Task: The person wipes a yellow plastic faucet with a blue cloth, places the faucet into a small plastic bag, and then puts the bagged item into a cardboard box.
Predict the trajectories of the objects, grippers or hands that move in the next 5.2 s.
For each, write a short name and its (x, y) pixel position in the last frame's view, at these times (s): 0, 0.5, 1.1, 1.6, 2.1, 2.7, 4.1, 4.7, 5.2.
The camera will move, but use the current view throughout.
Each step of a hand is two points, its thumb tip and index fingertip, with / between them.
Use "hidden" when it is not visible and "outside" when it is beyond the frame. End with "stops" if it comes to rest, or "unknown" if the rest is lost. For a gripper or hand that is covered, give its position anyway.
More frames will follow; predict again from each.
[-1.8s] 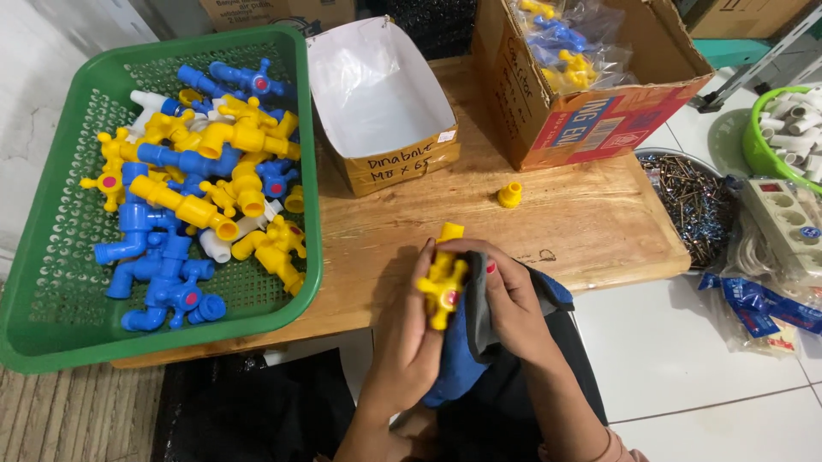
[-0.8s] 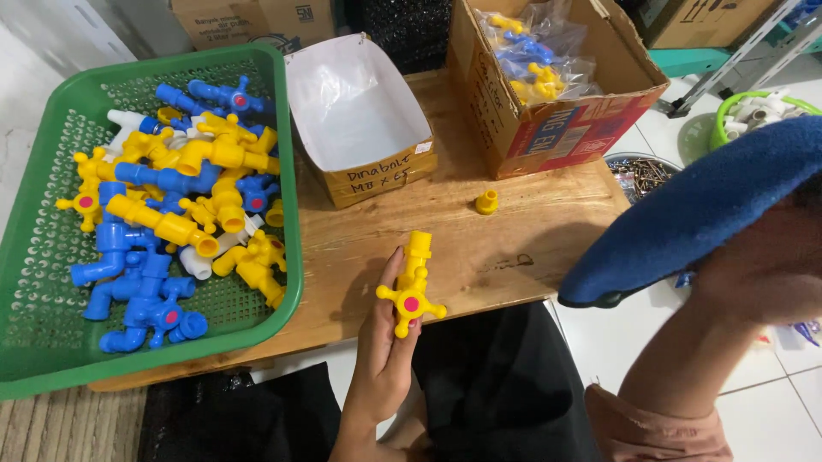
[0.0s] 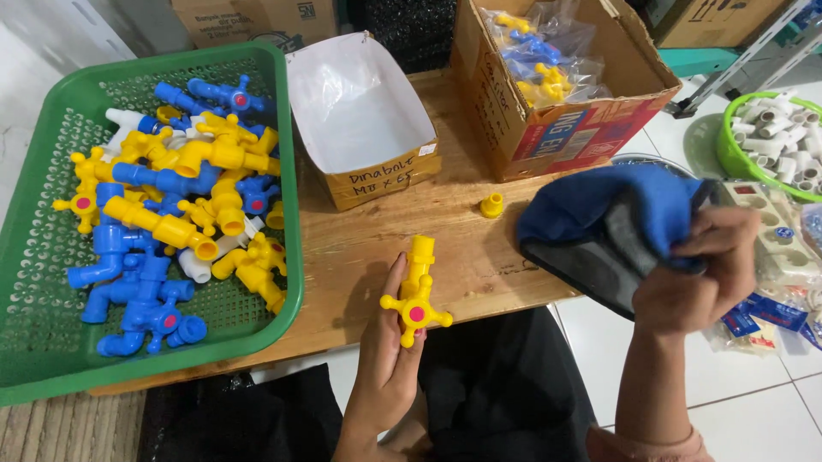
yellow plastic faucet: (419, 290) (402, 286) (380, 285) (379, 250) (378, 246) (379, 249) (385, 261) stops
small yellow nozzle connector: (492, 205) (492, 205) (491, 200) (441, 256) (441, 261) (439, 263) (438, 269) stops
left hand: (420, 324)/(399, 261) (420, 322)/(386, 268) (393, 311)/(396, 276) (417, 277)/(398, 231) (423, 278)/(406, 246) (423, 279)/(414, 253) (425, 286)/(417, 259) stops
right hand: (693, 265)/(676, 256) (604, 311)/(602, 274) (473, 246)/(476, 197) (440, 269)/(443, 234) (433, 279)/(432, 253) (433, 279)/(431, 252) (444, 276)/(424, 248) (441, 287)/(431, 270) (434, 288)/(427, 262)

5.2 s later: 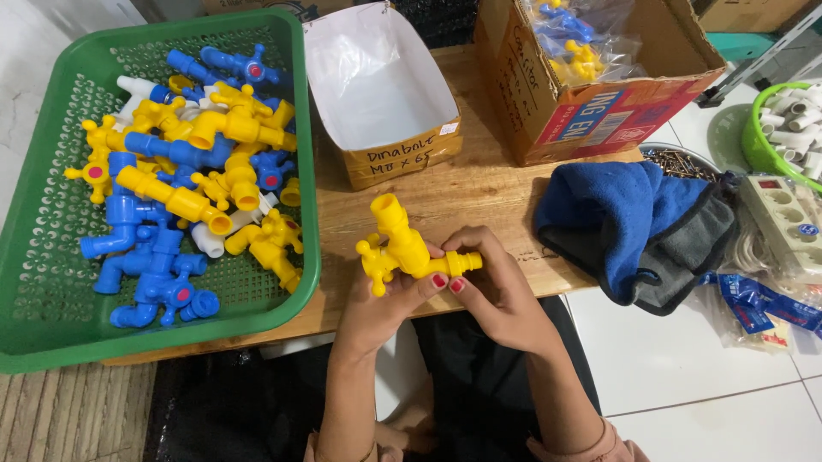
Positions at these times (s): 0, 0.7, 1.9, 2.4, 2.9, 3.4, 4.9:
yellow plastic faucet: (403, 248) (409, 262) (409, 257) (409, 241) (404, 234) (419, 275) (443, 216)
small yellow nozzle connector: (462, 263) (466, 266) (467, 272) (458, 281) (446, 261) hidden hidden
left hand: (446, 277)/(439, 247) (445, 285)/(439, 258) (445, 291)/(435, 257) (430, 272)/(429, 250) (432, 253)/(421, 237) (443, 290)/(428, 291) (460, 246)/(427, 227)
right hand: (457, 275)/(450, 249) (458, 266)/(453, 269) (447, 277)/(452, 278) (434, 292)/(439, 270) (437, 282)/(428, 241) (430, 293)/(455, 295) (438, 261)/(444, 247)

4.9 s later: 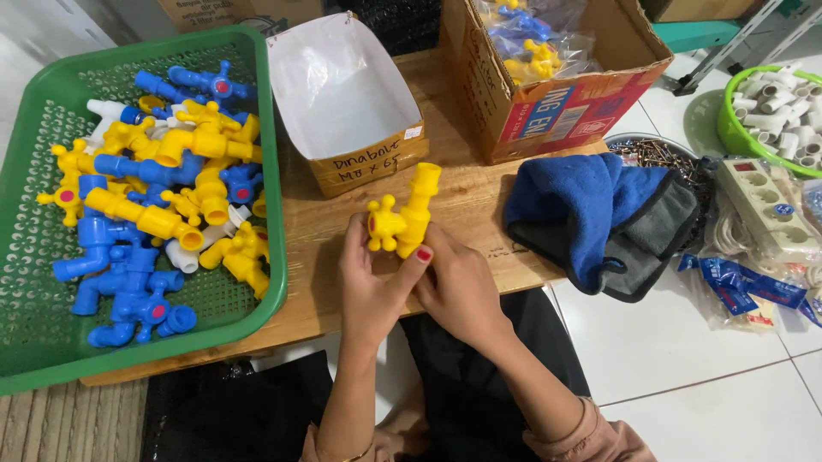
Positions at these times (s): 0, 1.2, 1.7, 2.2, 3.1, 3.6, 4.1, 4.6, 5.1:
yellow plastic faucet: (408, 218) (400, 241) (416, 248) (452, 257) (377, 233) (377, 245) (382, 238) stops
small yellow nozzle connector: hidden (430, 276) (440, 281) (433, 273) (418, 255) (411, 263) (421, 262) stops
small white-lined cardboard box: (347, 107) (347, 107) (347, 107) (347, 107) (347, 107) (347, 107) (332, 90) (347, 94) (345, 97)
left hand: (426, 246)/(395, 229) (403, 231)/(400, 222) (431, 245)/(419, 234) (464, 266)/(462, 240) (387, 240)/(361, 197) (394, 246)/(389, 204) (379, 135)/(376, 169) (363, 152)/(360, 179) (362, 149)/(368, 167)
right hand: (410, 262)/(416, 248) (414, 271)/(420, 266) (414, 272)/(448, 290) (420, 280)/(440, 288) (395, 275)/(402, 250) (418, 242)/(411, 218) (405, 92)/(385, 72) (355, 139)/(361, 126) (379, 119)/(365, 105)

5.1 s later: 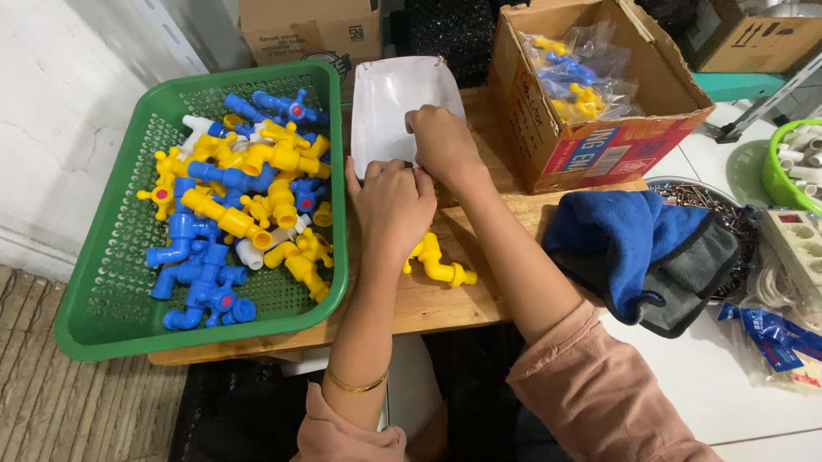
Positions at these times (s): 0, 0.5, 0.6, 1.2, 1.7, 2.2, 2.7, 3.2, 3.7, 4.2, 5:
clear plastic bag: hidden (439, 25) (444, 23) (387, 97) (392, 125) (389, 140) (363, 73) (343, 165) (308, 309) (307, 302) (300, 303)
left hand: (418, 171)/(419, 188) (430, 160)/(430, 140) (428, 156)/(417, 131) (411, 140)/(366, 110) (385, 139)/(386, 140) (387, 141)/(381, 150) (365, 162)/(410, 121) (318, 191)/(393, 113) (259, 347)/(276, 228) (259, 318)/(276, 213) (256, 320)/(272, 219)
right hand: (430, 146)/(418, 132) (462, 82)/(444, 78) (467, 77)/(451, 73) (444, 87)/(430, 99) (439, 82)/(424, 86) (393, 125)/(397, 112) (400, 96)/(390, 117) (378, 221)/(401, 206) (424, 364)/(413, 378) (426, 356)/(455, 365) (434, 364)/(423, 324)

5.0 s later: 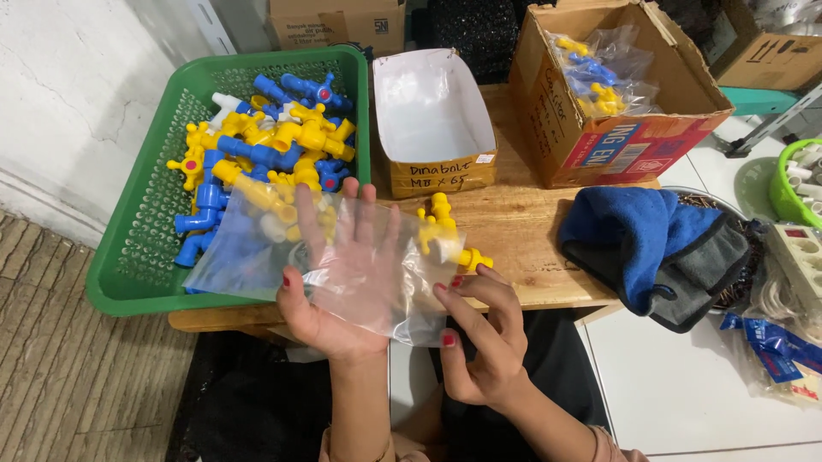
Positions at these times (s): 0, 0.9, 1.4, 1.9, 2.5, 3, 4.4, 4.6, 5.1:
yellow plastic faucet: (443, 234) (443, 234) (443, 234) (443, 234) (443, 234) (443, 234) (514, 229) (520, 231) (493, 237)
small yellow nozzle connector: (479, 261) (479, 261) (479, 261) (479, 261) (479, 261) (479, 261) (475, 225) (481, 226) (448, 237)
clear plastic bag: (329, 264) (315, 250) (309, 244) (313, 234) (323, 234) (300, 276) (356, 237) stops
left hand: (289, 274)/(303, 185) (280, 260)/(310, 181) (282, 266)/(341, 176) (308, 276)/(375, 181) (343, 306)/(378, 216) (358, 340)/(341, 212) (447, 258)/(362, 172) (448, 257)/(363, 173) (455, 254)/(372, 176)
right hand: (452, 332)/(443, 293) (386, 374)/(383, 289) (354, 393)/(356, 274) (346, 388)/(348, 259) (354, 403)/(335, 271) (403, 406)/(371, 329) (516, 249)/(528, 236) (519, 252)/(532, 239) (493, 258)/(507, 237)

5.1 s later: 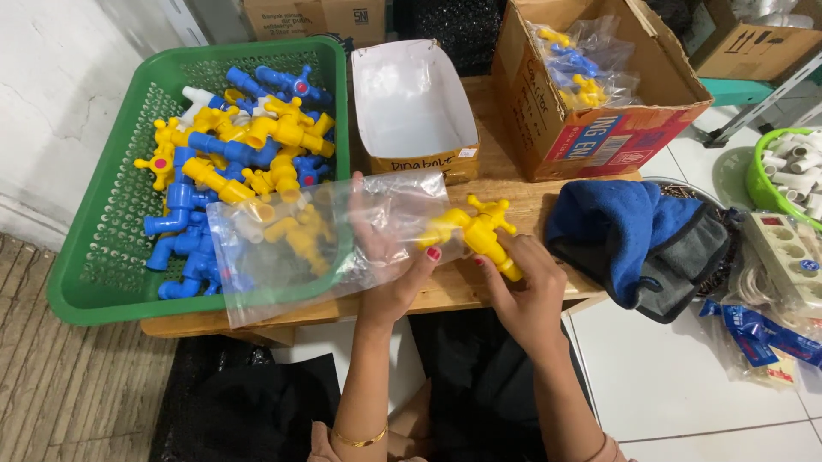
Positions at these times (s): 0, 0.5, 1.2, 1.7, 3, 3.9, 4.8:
yellow plastic faucet: (479, 235) (453, 236) (432, 236) (429, 243) (496, 226) (487, 218) (466, 246)
small yellow nozzle connector: (433, 236) (402, 245) (389, 251) (386, 256) (521, 181) (516, 173) (420, 273)
clear plastic bag: (331, 244) (340, 210) (363, 219) (369, 219) (493, 160) (484, 182) (426, 251)
left hand: (439, 255)/(352, 175) (456, 247)/(435, 205) (450, 257)/(440, 230) (463, 253)/(451, 227) (454, 246)/(448, 235) (446, 244)/(449, 252) (475, 313)/(483, 267)
right hand: (478, 256)/(492, 235) (454, 264)/(467, 238) (444, 273)/(443, 249) (443, 283)/(448, 264) (527, 255)/(495, 244) (521, 241)/(495, 220) (484, 262)/(491, 238)

